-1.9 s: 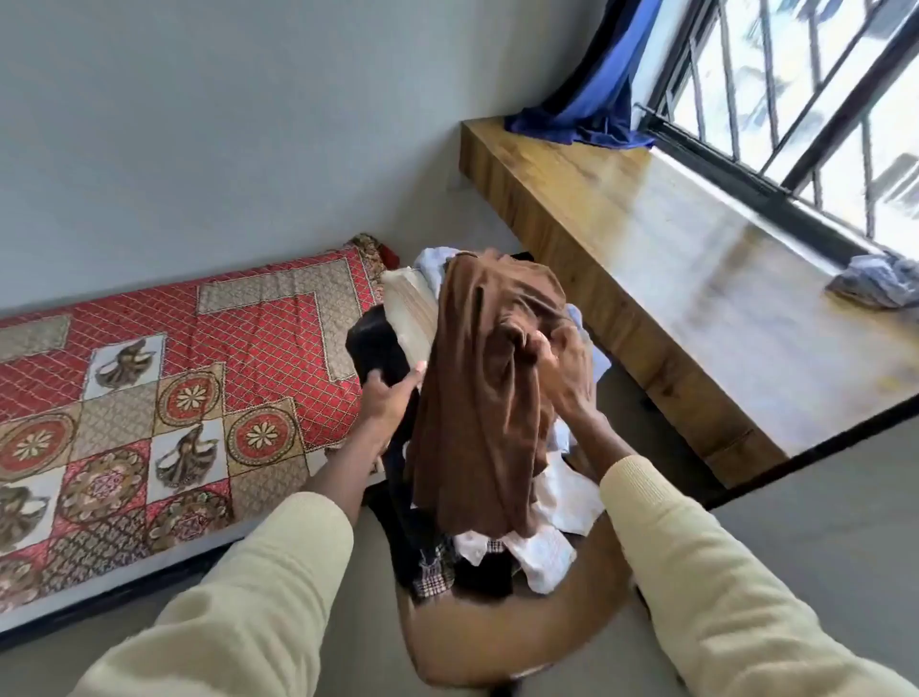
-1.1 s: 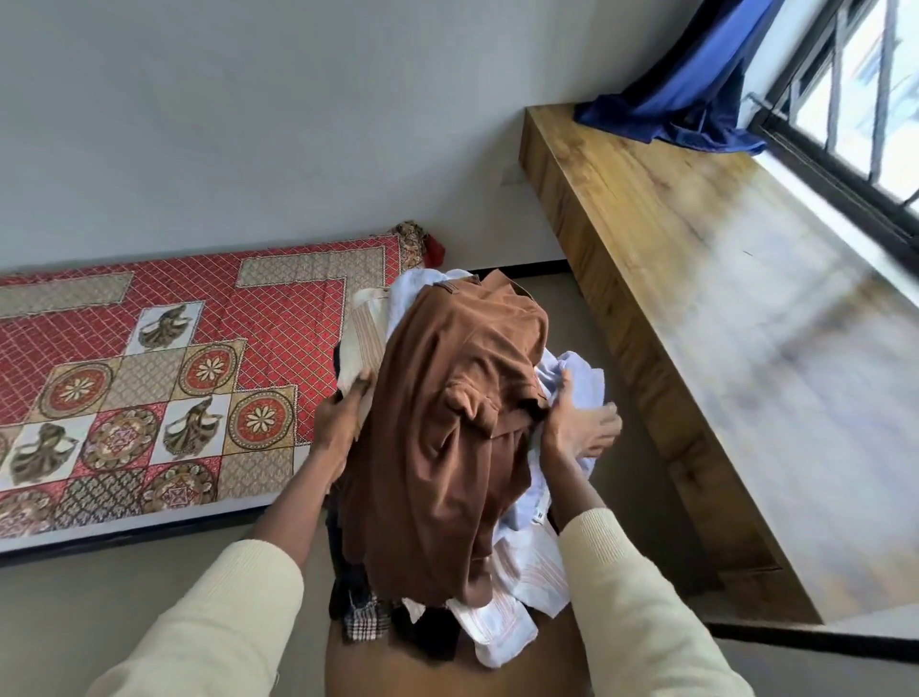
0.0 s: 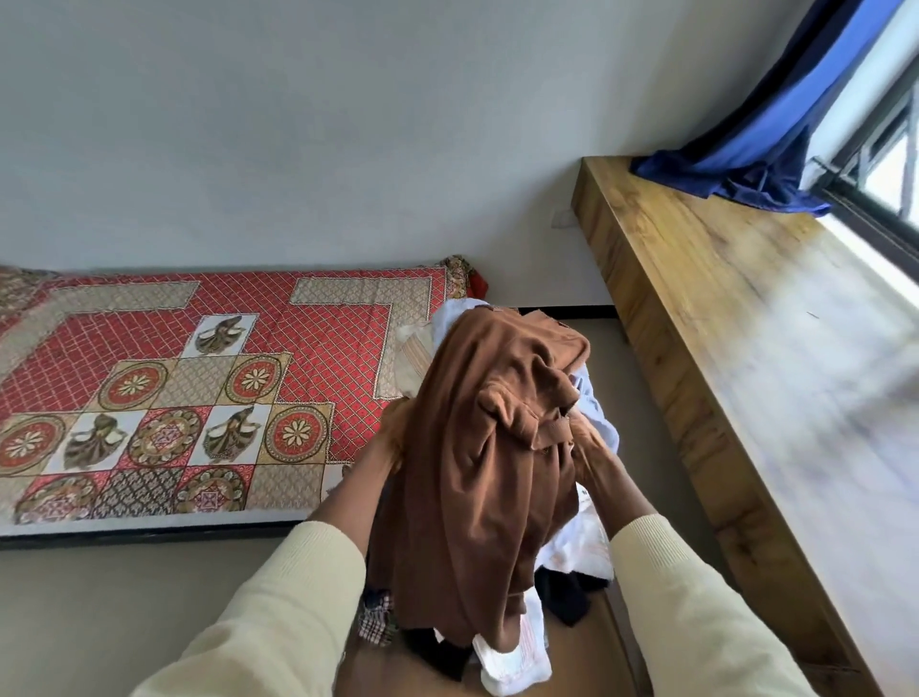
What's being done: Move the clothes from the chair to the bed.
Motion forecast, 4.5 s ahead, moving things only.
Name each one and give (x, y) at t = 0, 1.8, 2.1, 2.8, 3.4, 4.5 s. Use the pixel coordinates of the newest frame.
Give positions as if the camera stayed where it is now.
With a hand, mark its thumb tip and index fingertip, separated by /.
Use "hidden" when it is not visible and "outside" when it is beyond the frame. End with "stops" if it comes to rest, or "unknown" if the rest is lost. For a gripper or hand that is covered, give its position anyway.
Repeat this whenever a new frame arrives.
pile of assorted clothes: hidden outside outside outside (159, 369) (159, 369)

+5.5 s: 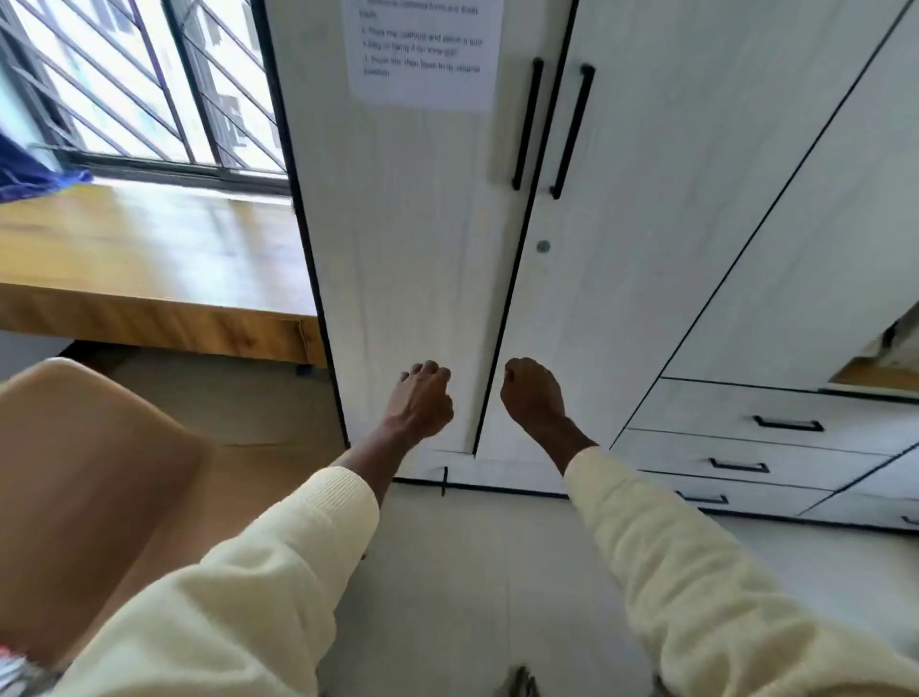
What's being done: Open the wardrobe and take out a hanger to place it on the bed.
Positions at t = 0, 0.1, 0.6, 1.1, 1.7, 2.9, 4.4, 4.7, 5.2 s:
white wardrobe door with black handle: (661, 201) (661, 201) (684, 160) (698, 160) (779, 233) (851, 234) (851, 234) (851, 234) (876, 275)
bunch of colourful plastic hangers: hidden hidden hidden hidden (628, 177) (628, 177) (611, 222) (634, 264) (668, 391)
left hand: (443, 396)/(445, 380) (479, 339)/(480, 322) (529, 167)/(530, 138) (549, 162)/(558, 155) (729, 271)/(746, 298) (612, 205)/(614, 206) (590, 236)/(584, 240) (600, 287)/(613, 283) (641, 383)/(619, 383)
right hand: (519, 384)/(514, 390) (547, 317)/(541, 325) (575, 118)/(560, 140) (599, 134)/(582, 156) (780, 223)/(912, 186) (666, 206)/(671, 208) (645, 211)/(669, 234) (675, 258)/(706, 254) outside

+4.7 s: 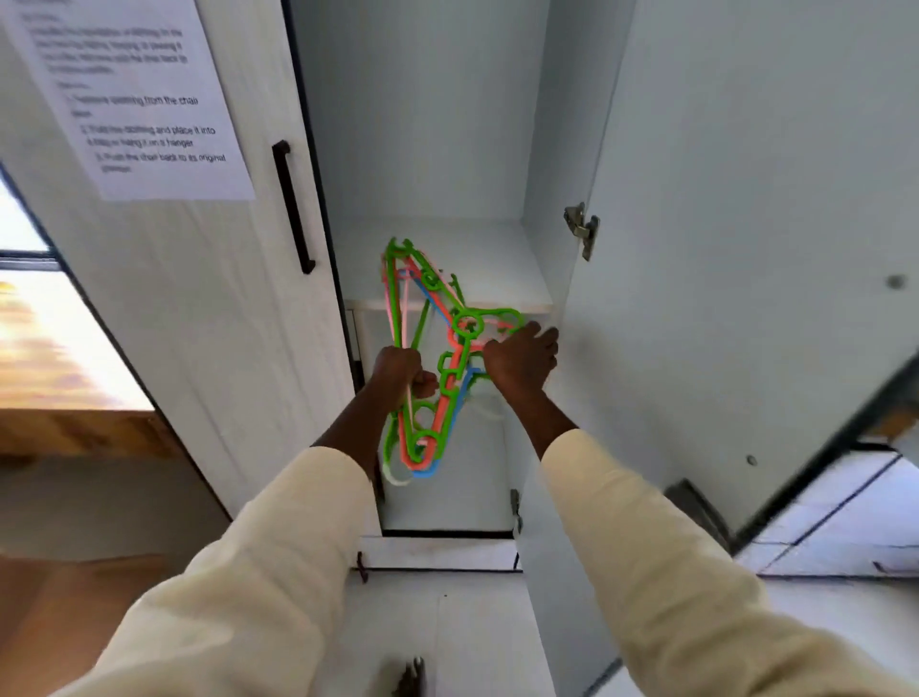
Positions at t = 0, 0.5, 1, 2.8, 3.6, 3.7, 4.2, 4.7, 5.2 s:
white wardrobe door with black handle: (704, 302) (700, 347) (598, 352) (456, 275) outside outside hidden hidden hidden
bunch of colourful plastic hangers: (435, 352) (461, 497) (383, 524) (213, 487) outside outside outside outside outside
left hand: (411, 377)/(420, 373) (441, 497)/(426, 495) (355, 554)/(343, 550) (158, 530)/(156, 536) outside outside unknown
right hand: (493, 337)/(534, 328) outside (704, 356)/(664, 436) (342, 177)/(356, 176) outside outside outside outside outside

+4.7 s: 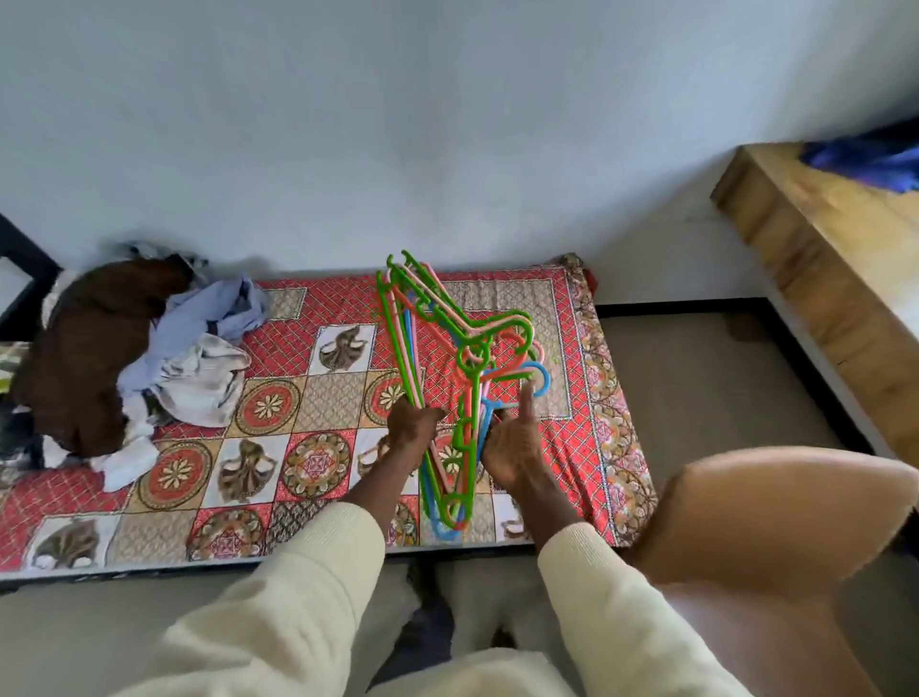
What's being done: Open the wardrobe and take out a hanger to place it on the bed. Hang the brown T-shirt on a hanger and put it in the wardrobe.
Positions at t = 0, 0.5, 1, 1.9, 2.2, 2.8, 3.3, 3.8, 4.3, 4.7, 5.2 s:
brown polo T-shirt: (93, 349) (93, 349) (93, 349) (93, 349) (93, 349) (93, 349) (93, 349) (93, 349) (93, 349) (64, 314) (43, 332)
bunch of colourful plastic hangers: (452, 385) (512, 361) (566, 357) (551, 356) (554, 341) stops
left hand: (447, 409)/(427, 415) (506, 334)/(487, 343) (532, 324)/(513, 322) (533, 350)/(525, 352) (524, 342)/(517, 339) (305, 453)/(305, 451) (84, 443)/(93, 450) (27, 376)/(29, 377) (76, 326)/(80, 326) (64, 330)/(72, 326) (23, 320)/(26, 323)
right hand: (516, 376)/(468, 401) (505, 365)/(503, 368) (571, 344)/(576, 341) (561, 341)/(571, 358) (565, 348)/(572, 348) (355, 426)/(355, 426) (169, 408)/(170, 403) (108, 338)/(116, 325) (96, 327)/(106, 322) (79, 318)/(83, 328) (56, 321)/(73, 312)

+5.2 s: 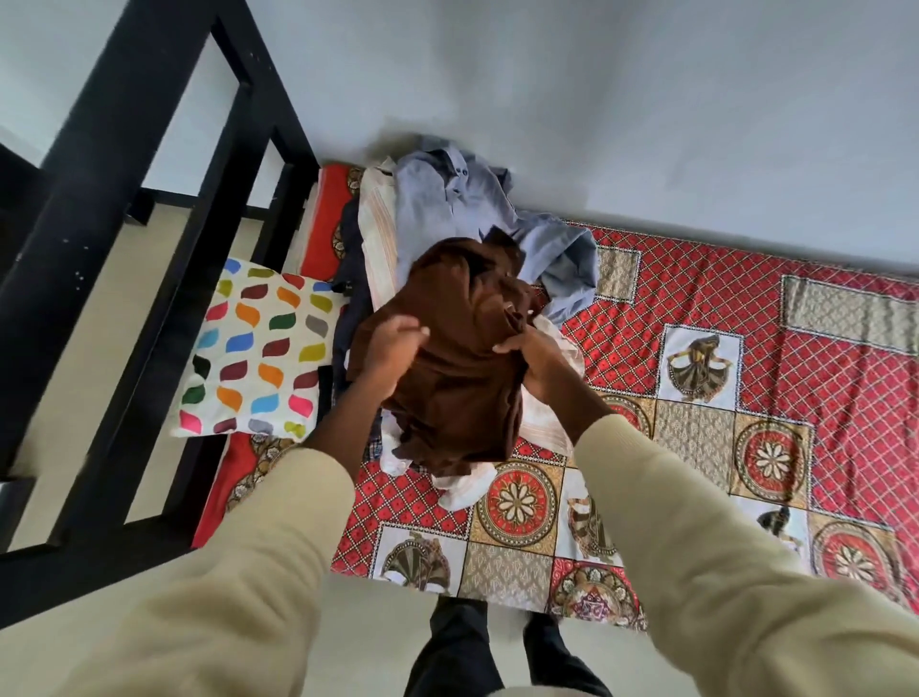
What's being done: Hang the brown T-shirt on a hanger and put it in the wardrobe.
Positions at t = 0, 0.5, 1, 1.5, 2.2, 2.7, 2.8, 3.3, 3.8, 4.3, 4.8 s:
brown polo T-shirt: (452, 356) (534, 475) (670, 515) (741, 663) outside (871, 674) (867, 657) outside outside outside outside
left hand: (427, 333)/(423, 332) (549, 454)/(560, 461) (752, 641)/(786, 637) outside/(690, 626) outside outside outside outside outside outside outside
right hand: (494, 357)/(491, 328) (644, 559)/(618, 547) (862, 650)/(867, 688) outside outside outside outside outside outside outside outside

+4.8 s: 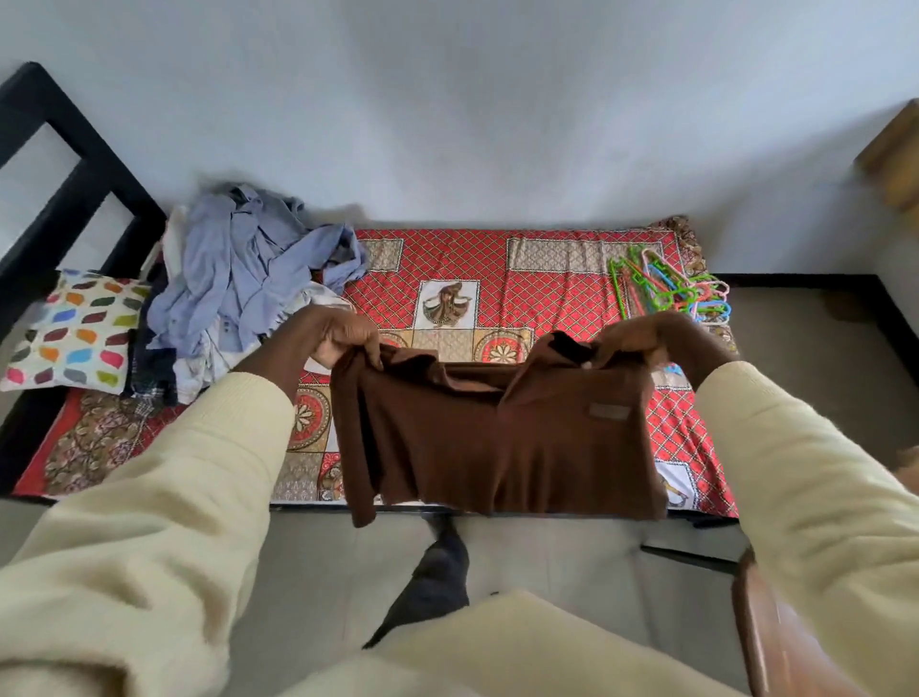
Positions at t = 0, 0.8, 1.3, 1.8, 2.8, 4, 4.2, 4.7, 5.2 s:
brown polo T-shirt: (503, 431) (484, 379) (484, 384) (482, 379) (479, 386) (474, 361) stops
green plastic hanger: (639, 290) (639, 290) (639, 290) (639, 290) (639, 290) (639, 290) (639, 290) (642, 311) (606, 285)
left hand: (372, 376)/(393, 383) (423, 289)/(428, 288) (445, 332)/(445, 317) (449, 346)/(447, 346) (387, 466)/(378, 464) (556, 337)/(557, 335) (603, 338)/(604, 336) (663, 331)/(649, 334) (602, 303)/(599, 302)
right hand: (593, 374)/(587, 381) (551, 294)/(553, 297) (511, 333)/(512, 315) (503, 365)/(502, 355) (507, 469)/(516, 470) (612, 335)/(609, 338) (658, 327)/(655, 332) (678, 336)/(674, 343) (652, 322)/(650, 324)

